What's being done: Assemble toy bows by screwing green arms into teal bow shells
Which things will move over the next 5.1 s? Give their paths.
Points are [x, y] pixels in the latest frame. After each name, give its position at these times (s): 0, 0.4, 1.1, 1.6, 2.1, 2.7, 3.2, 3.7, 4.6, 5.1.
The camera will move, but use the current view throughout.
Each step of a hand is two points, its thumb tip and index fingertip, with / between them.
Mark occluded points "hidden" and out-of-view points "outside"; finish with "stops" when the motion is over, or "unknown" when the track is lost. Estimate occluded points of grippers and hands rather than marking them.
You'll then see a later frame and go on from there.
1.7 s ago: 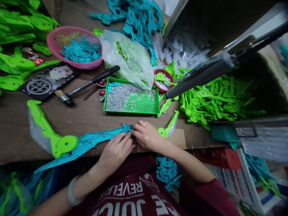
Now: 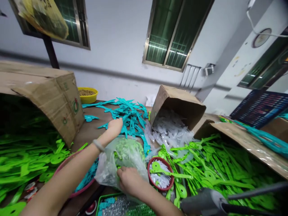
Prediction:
teal bow cover shell: [112, 125] [76, 128] hidden hidden outside hidden hidden hidden hidden hidden
left hand: [126, 124]/[124, 123] [73, 142]/[75, 158] unknown
right hand: [122, 181]/[119, 178] [133, 148]/[129, 145] unknown

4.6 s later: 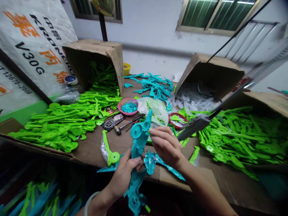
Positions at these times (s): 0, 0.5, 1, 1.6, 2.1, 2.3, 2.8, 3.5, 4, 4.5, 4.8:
teal bow cover shell: [137, 161] [141, 160] [151, 131] [143, 156] [140, 159] [142, 156] [144, 154] [143, 155] [143, 157] [147, 154] [147, 154]
left hand: [142, 156]/[143, 155] [144, 159]/[145, 161] [147, 119]/[145, 121] [128, 192]/[126, 183] [107, 180]/[107, 169] [110, 176]/[113, 164] [112, 175]/[115, 160] [112, 173]/[114, 160] [126, 180]/[128, 162] [161, 173]/[165, 158] [161, 173]/[164, 158]
right hand: [154, 140]/[150, 142] [156, 143]/[154, 150] [160, 150]/[161, 131] [161, 162]/[150, 151] [158, 164]/[148, 152] [161, 166]/[153, 150] [168, 166]/[163, 156] [164, 164]/[164, 155] [212, 197]/[206, 186] [189, 175]/[185, 176] [186, 179]/[183, 179]

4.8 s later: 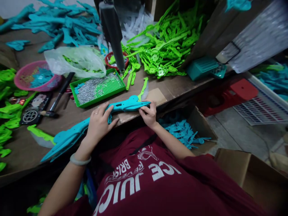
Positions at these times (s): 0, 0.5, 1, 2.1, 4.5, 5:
gray electric screwdriver: [112, 33] [112, 33] [97, 37] [69, 19] [57, 38] [71, 48]
left hand: [117, 118]/[114, 106] [111, 125]/[109, 115] [113, 124]/[113, 116] [103, 85]/[104, 81] unknown
right hand: [140, 108]/[139, 109] [147, 109]/[146, 106] [100, 58]/[98, 54] [83, 43]/[78, 37] [86, 63]/[88, 60] [87, 64]/[92, 65]

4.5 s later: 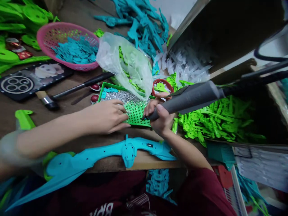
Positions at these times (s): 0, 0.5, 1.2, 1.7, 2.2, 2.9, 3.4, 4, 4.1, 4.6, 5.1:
teal bow shell with green arms: [118, 152] [118, 152] [118, 152] [118, 152] [113, 151] [108, 150] [101, 149] [101, 146] [101, 147] [118, 150] [110, 155]
teal bow cover shell: [118, 149] [118, 149] [118, 149] [118, 149] [113, 148] [107, 146] [99, 145] [99, 143] [99, 143] [117, 147] [109, 152]
gray electric screwdriver: [187, 100] [167, 91] [177, 182] [164, 215] hidden hidden hidden hidden hidden hidden hidden
right hand: [157, 103]/[158, 98] [150, 94]/[149, 90] [160, 178]/[159, 152] [136, 196]/[133, 179] unknown

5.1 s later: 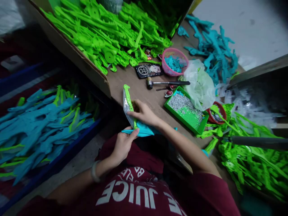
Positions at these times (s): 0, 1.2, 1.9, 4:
teal bow shell with green arms: [158, 131] [160, 131] [156, 135] [172, 131]
teal bow cover shell: [158, 130] [160, 130] [156, 133] [172, 130]
gray electric screwdriver: [261, 142] [261, 142] [261, 142] outside
left hand: [139, 128]/[141, 127] [135, 125]/[140, 127] [137, 130]/[137, 128] [191, 125]/[195, 117]
right hand: [127, 112]/[128, 105] [130, 109]/[132, 101] [129, 109]/[132, 103] [243, 134]/[234, 111]

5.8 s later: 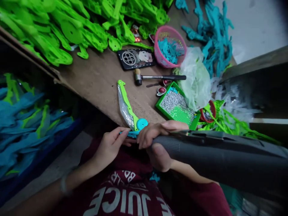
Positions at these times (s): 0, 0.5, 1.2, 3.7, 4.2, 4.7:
teal bow shell with green arms: [146, 129] [149, 129] [161, 134] [170, 137] [171, 136] [172, 135]
teal bow cover shell: [146, 127] [148, 127] [161, 132] [170, 135] [171, 135] [172, 133]
gray electric screwdriver: [220, 159] [201, 159] [226, 181] [214, 173] [227, 133] [234, 112]
left hand: [131, 130]/[132, 134] [128, 132]/[132, 134] [130, 133]/[129, 129] [141, 133]/[142, 137] [141, 134]/[141, 138] [135, 141]/[142, 130]
right hand: [154, 148]/[159, 129] [142, 147]/[139, 147] [174, 175]/[196, 146] [163, 160]/[175, 145] unknown

